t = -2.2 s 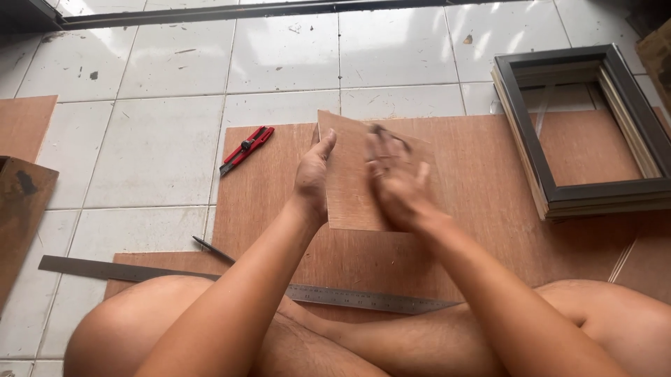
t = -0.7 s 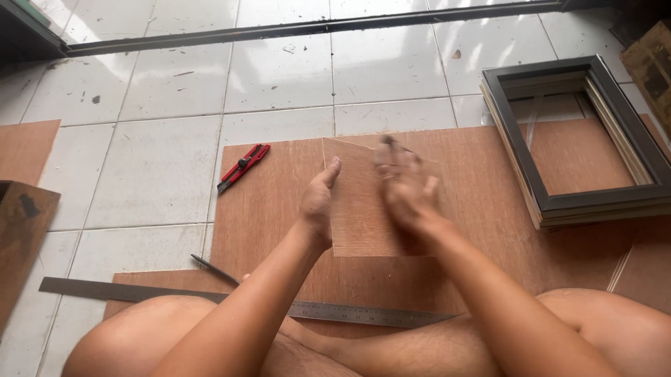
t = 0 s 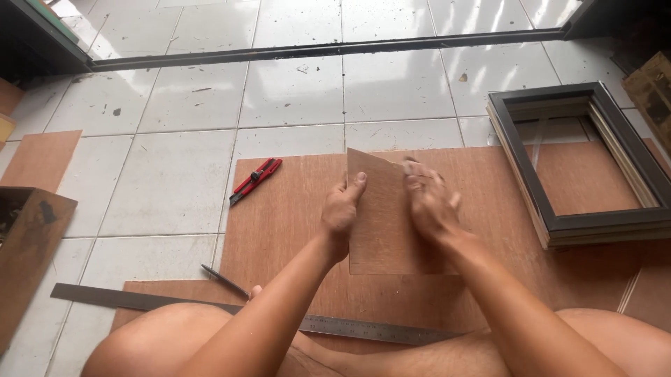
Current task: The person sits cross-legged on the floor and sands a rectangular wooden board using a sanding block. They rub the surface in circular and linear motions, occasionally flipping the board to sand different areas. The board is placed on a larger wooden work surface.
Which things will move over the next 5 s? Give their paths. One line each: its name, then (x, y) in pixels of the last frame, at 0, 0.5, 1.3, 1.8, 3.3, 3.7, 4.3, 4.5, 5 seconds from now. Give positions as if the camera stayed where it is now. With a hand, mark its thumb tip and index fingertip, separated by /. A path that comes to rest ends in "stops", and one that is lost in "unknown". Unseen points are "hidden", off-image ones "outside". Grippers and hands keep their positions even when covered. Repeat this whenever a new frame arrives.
small rectangular plywood board: (396, 218) (400, 224) (378, 203) (380, 203) (361, 188) (383, 199) (378, 203) (376, 202) (372, 199)
folded piece of sandpaper: (416, 173) (392, 170) (418, 186) (404, 186) (343, 197) (362, 186) (381, 180) (431, 185) (414, 167)
left hand: (370, 169)/(378, 177) (370, 172)/(381, 183) (336, 161)/(332, 149) (340, 152)/(327, 148) (323, 154)/(320, 146) (340, 153)/(327, 148) (334, 159)/(319, 150) (340, 153)/(323, 143) (342, 146)/(327, 134)
right hand: (409, 172)/(408, 159) (392, 174)/(389, 159) (401, 196)/(402, 174) (390, 202)/(390, 176) (340, 214)/(331, 186) (347, 209)/(349, 174) (365, 199)/(366, 169) (401, 182)/(409, 163) (389, 168)/(398, 150)

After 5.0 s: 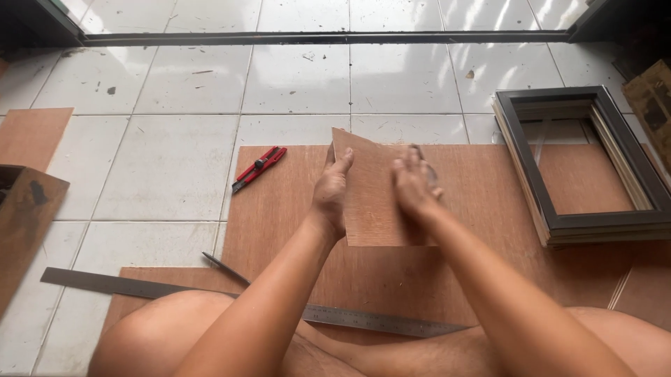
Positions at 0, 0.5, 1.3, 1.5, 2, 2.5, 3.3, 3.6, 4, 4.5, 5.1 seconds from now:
folded piece of sandpaper: (420, 164) (385, 151) (425, 161) (403, 170) (415, 168) (431, 169) (397, 198) (409, 202) (406, 168) (384, 183) (427, 200)
left hand: (357, 141)/(340, 127) (360, 140)/(343, 130) (359, 135)/(342, 126) (356, 136)/(338, 129) (349, 143)/(333, 139) (352, 134)/(335, 128) (355, 145)/(346, 136) (351, 143)/(342, 134) (346, 137)/(337, 130) (339, 134)/(332, 126) (347, 133)/(340, 128)
right hand: (396, 164)/(404, 147) (378, 146)/(376, 133) (404, 163)/(408, 147) (391, 177)/(393, 156) (398, 173)/(402, 157) (408, 178)/(417, 161) (377, 211)/(387, 184) (391, 205)/(402, 185) (389, 171)/(398, 157) (363, 190)/(372, 164) (410, 208)/(416, 187)

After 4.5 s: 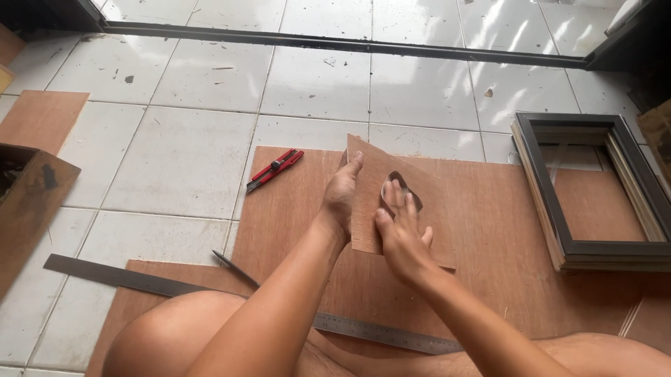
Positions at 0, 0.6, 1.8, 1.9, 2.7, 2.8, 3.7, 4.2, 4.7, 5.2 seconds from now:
small rectangular plywood board: (396, 205) (397, 200) (395, 202) (395, 200) (388, 203) (387, 200) (389, 202) (385, 204) (416, 224) (432, 164)
folded piece of sandpaper: (401, 193) (439, 213) (399, 197) (382, 189) (409, 193) (405, 187) (387, 196) (421, 201) (480, 204) (452, 216)
left hand: (367, 141)/(356, 132) (374, 141)/(363, 135) (367, 149)/(352, 129) (364, 151)/(349, 132) (360, 149)/(345, 130) (358, 150)/(343, 131) (359, 152)/(346, 133) (352, 156)/(341, 141) (413, 169)/(415, 152) (390, 168)/(344, 184)
right hand: (381, 199)/(389, 173) (422, 220)/(429, 199) (385, 213)/(393, 184) (366, 210)/(375, 178) (399, 200)/(405, 176) (394, 205)/(399, 179) (378, 219)/(381, 186) (404, 213)/(409, 189) (445, 208)/(442, 197) (455, 187)/(446, 190)

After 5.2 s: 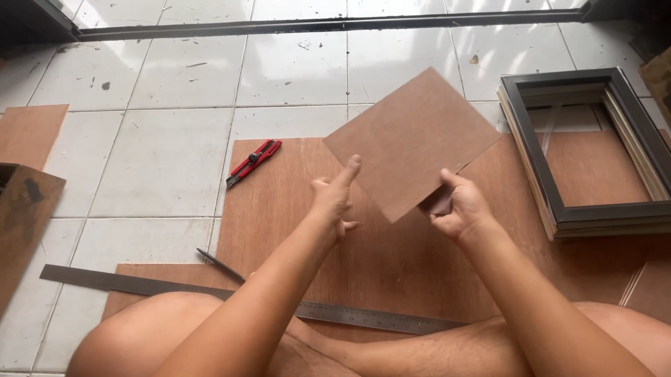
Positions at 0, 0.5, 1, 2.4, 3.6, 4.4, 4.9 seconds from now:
small rectangular plywood board: (412, 145) (362, 156) (369, 169) (373, 184) stops
folded piece of sandpaper: (440, 197) (511, 163) (362, 175) (391, 197) (409, 186) (420, 167) (414, 172)
left hand: (363, 153)/(325, 174) (336, 164)/(311, 146) (335, 133)/(328, 134) (341, 144)/(345, 150) (346, 150)/(336, 137) (348, 154)/(333, 135) (347, 153)/(328, 134)
right hand: (440, 167)/(433, 170) (492, 168)/(500, 160) (343, 206)/(340, 168) (364, 215)/(384, 184) (374, 195)/(402, 175) (387, 169)/(416, 160) (380, 185)/(403, 164)

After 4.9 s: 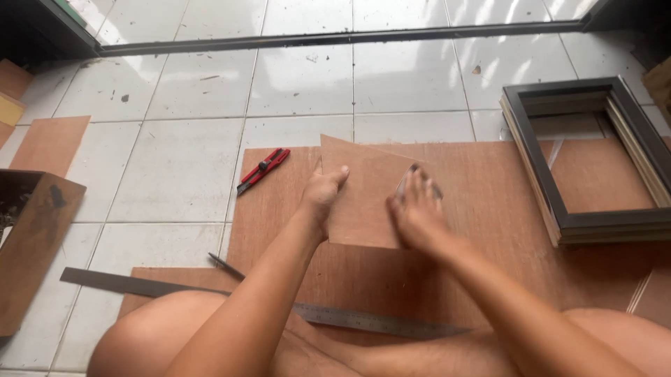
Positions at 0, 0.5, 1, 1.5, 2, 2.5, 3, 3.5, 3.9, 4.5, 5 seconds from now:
folded piece of sandpaper: (418, 183) (396, 184) (364, 192) (425, 222) (434, 222) (430, 219) (435, 271) (483, 241) (466, 194) (431, 199) (431, 200)
left hand: (353, 164)/(335, 146) (355, 162)/(343, 150) (349, 159)/(344, 153) (351, 153)/(344, 152) (359, 158)/(353, 151) (351, 160)/(344, 148) (354, 157)/(346, 146) (350, 156)/(338, 143) (357, 157)/(345, 135) (358, 160)/(349, 142) (358, 162)/(346, 145)
right hand: (385, 195)/(408, 175) (365, 200)/(385, 172) (338, 219)/(357, 175) (394, 229)/(422, 207) (404, 221)/(431, 205) (391, 208)/(421, 188) (422, 231)/(446, 217) (447, 256)/(481, 230) (464, 229)/(462, 222) (411, 201)/(423, 188) (415, 206)/(426, 190)

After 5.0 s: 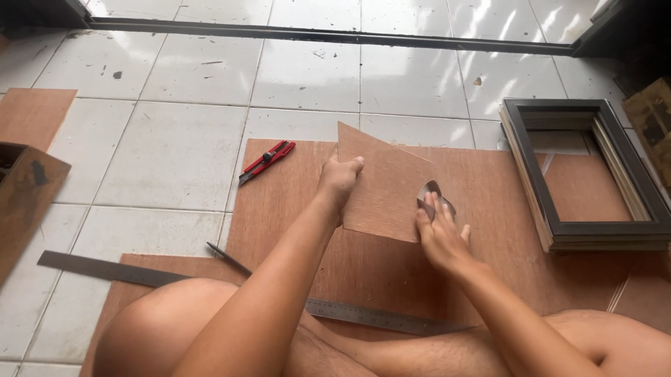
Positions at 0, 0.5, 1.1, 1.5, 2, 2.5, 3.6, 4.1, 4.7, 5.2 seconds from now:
folded piece of sandpaper: (434, 201) (399, 180) (433, 174) (419, 160) (446, 200) (451, 223) (371, 205) (373, 211) (421, 205) (395, 184)
left hand: (370, 158)/(355, 141) (369, 159)/(360, 149) (367, 135)/(360, 137) (345, 140)/(348, 147) (356, 136)/(357, 138) (354, 148)/(349, 142) (360, 145)/(386, 168) (356, 140)/(385, 158) (381, 152)/(383, 153) (351, 152)/(332, 121)
right hand: (419, 206)/(428, 191) (390, 196)/(392, 174) (414, 170)/(417, 157) (404, 160)/(417, 154) (427, 194)/(431, 182) (432, 217)/(447, 214) (372, 233)/(375, 196) (363, 241)/(365, 199) (404, 198)/(409, 188) (377, 186)/(377, 164)

